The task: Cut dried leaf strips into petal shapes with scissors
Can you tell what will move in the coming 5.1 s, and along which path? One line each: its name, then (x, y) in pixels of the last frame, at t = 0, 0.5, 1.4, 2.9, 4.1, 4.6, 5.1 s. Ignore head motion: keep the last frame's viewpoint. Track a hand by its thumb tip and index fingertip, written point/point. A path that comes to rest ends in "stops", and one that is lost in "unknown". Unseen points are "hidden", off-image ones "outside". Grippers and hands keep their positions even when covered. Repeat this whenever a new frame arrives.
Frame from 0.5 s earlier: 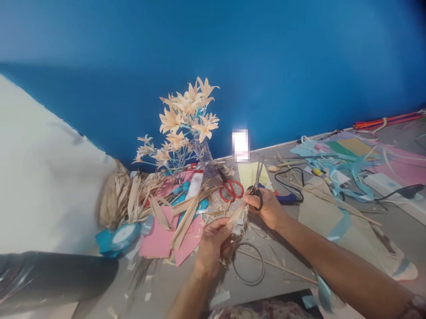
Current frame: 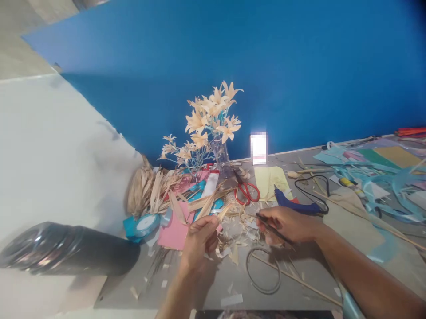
black-handled scissors: (272, 229) (259, 230) (261, 237) (253, 223) stops
short dried leaf strip: (222, 215) (230, 220) (246, 230) (245, 245) (250, 247) (250, 240) (237, 241)
right hand: (264, 239)/(263, 231) (259, 241)/(272, 248) (255, 251)/(262, 252) (248, 222)/(253, 228) (249, 224)/(262, 234) (255, 214)/(257, 223) (284, 284)/(288, 285)

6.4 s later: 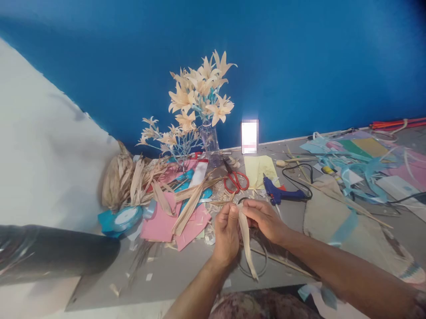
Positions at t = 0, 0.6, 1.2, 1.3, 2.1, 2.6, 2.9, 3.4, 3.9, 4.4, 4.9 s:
short dried leaf strip: (246, 239) (249, 220) (245, 231) (238, 226) (233, 220) (236, 230) (235, 228) (238, 238) (245, 244) (244, 247) (236, 236)
left hand: (237, 205)/(237, 220) (231, 202)/(234, 215) (234, 231)/(233, 237) (224, 223)/(224, 232) (239, 222)/(239, 225) (228, 235)/(226, 241) (233, 231)/(236, 234) (219, 242)/(230, 239) (239, 242)/(236, 245) (250, 247)/(242, 249) (243, 241)/(239, 243)
right hand: (241, 207)/(250, 222) (237, 207)/(242, 218) (238, 233)/(247, 233) (239, 227)/(247, 229) (236, 223)/(242, 233) (242, 233)/(246, 236) (239, 233)/(244, 237) (244, 242)/(249, 243) (251, 247)/(256, 257) (246, 253)/(253, 260) (242, 246)/(249, 253)

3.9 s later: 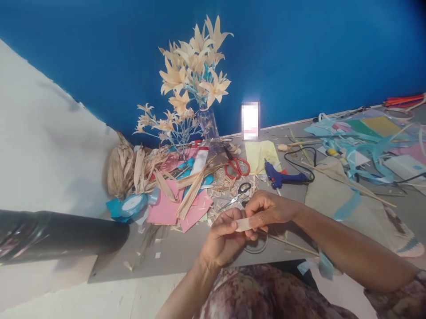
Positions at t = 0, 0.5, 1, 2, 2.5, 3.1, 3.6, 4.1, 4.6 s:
short dried leaf strip: (244, 224) (243, 227) (236, 217) (232, 213) (240, 214) (236, 211) (228, 208) (227, 209) (227, 216)
left hand: (238, 223)/(236, 226) (249, 227)/(242, 229) (242, 222)/(238, 224) (238, 216)/(234, 219) (236, 212)/(234, 217) (231, 207)/(231, 217) (240, 213)/(239, 214) (237, 216)/(238, 221) (237, 224)/(236, 223)
right hand: (249, 227)/(255, 236) (245, 232)/(252, 239) (241, 226)/(248, 233) (237, 222)/(239, 216) (250, 223)/(245, 211) (245, 225)/(244, 208) (236, 215)/(242, 218) (234, 214)/(244, 218) (237, 218)/(246, 222)

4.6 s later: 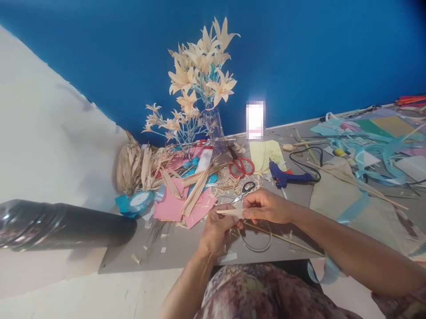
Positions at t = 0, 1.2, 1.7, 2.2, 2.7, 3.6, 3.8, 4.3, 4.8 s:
short dried leaf strip: (232, 213) (234, 218) (248, 233) (246, 237) (251, 233) (249, 232) (251, 207) (251, 194) (246, 188)
left hand: (241, 221)/(240, 220) (229, 223)/(234, 213) (250, 239)/(241, 237) (249, 236)/(243, 233) (258, 239)/(246, 234) (248, 234)/(242, 234) (241, 218)/(237, 222) (245, 209)/(242, 213) (245, 206)/(243, 207)
right hand: (241, 215)/(250, 219) (243, 219)/(253, 223) (251, 238)/(256, 240) (250, 237)/(256, 240) (252, 235)/(259, 240) (255, 236)/(257, 220) (270, 197)/(251, 195) (245, 212)/(246, 203) (243, 204)/(241, 192)

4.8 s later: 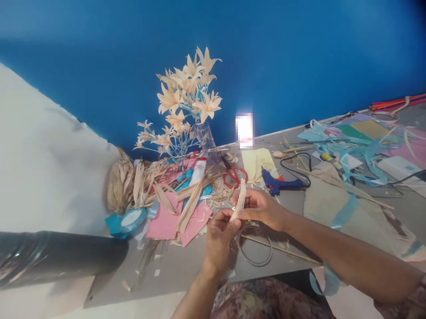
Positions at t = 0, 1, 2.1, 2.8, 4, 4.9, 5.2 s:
short dried leaf strip: (240, 200) (246, 199) (242, 203) (244, 208) (242, 209) (238, 198) (214, 210)
left hand: (240, 219)/(238, 220) (243, 221)/(240, 227) (239, 224)/(237, 230) (230, 214)/(239, 221) (243, 225)/(236, 227) (235, 205)/(238, 210) (208, 199)/(212, 204)
right hand: (237, 218)/(235, 204) (241, 217)/(236, 205) (241, 224)/(235, 209) (236, 214)/(241, 210) (237, 210)/(242, 207) (240, 205)/(245, 202) (245, 190)/(244, 187)

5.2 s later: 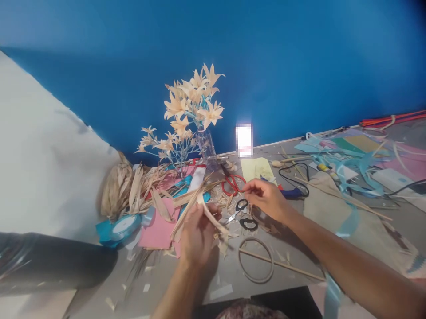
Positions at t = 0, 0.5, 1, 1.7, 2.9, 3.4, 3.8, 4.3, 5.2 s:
black-handled scissors: (241, 215) (237, 213) (239, 198) (216, 200) (214, 219) (212, 213) (218, 221) (230, 224) (232, 238)
short dried leaf strip: (212, 215) (213, 200) (208, 197) (210, 199) (214, 202) (212, 205) (214, 211) (211, 215) (207, 233)
left hand: (206, 204)/(210, 210) (213, 204)/(215, 212) (207, 209)/(211, 209) (211, 207)/(212, 211) (216, 207)/(217, 207) (207, 204)/(210, 213) (210, 210)/(211, 213) (205, 223)/(209, 220) (201, 231)/(198, 233)
right hand: (244, 196)/(243, 194) (241, 211)/(240, 211) (244, 191)/(248, 197) (243, 193)/(231, 208) (227, 228)/(241, 238) (236, 218)/(240, 237) (240, 232)/(249, 243) (246, 241)/(256, 241) (246, 250)/(268, 252)

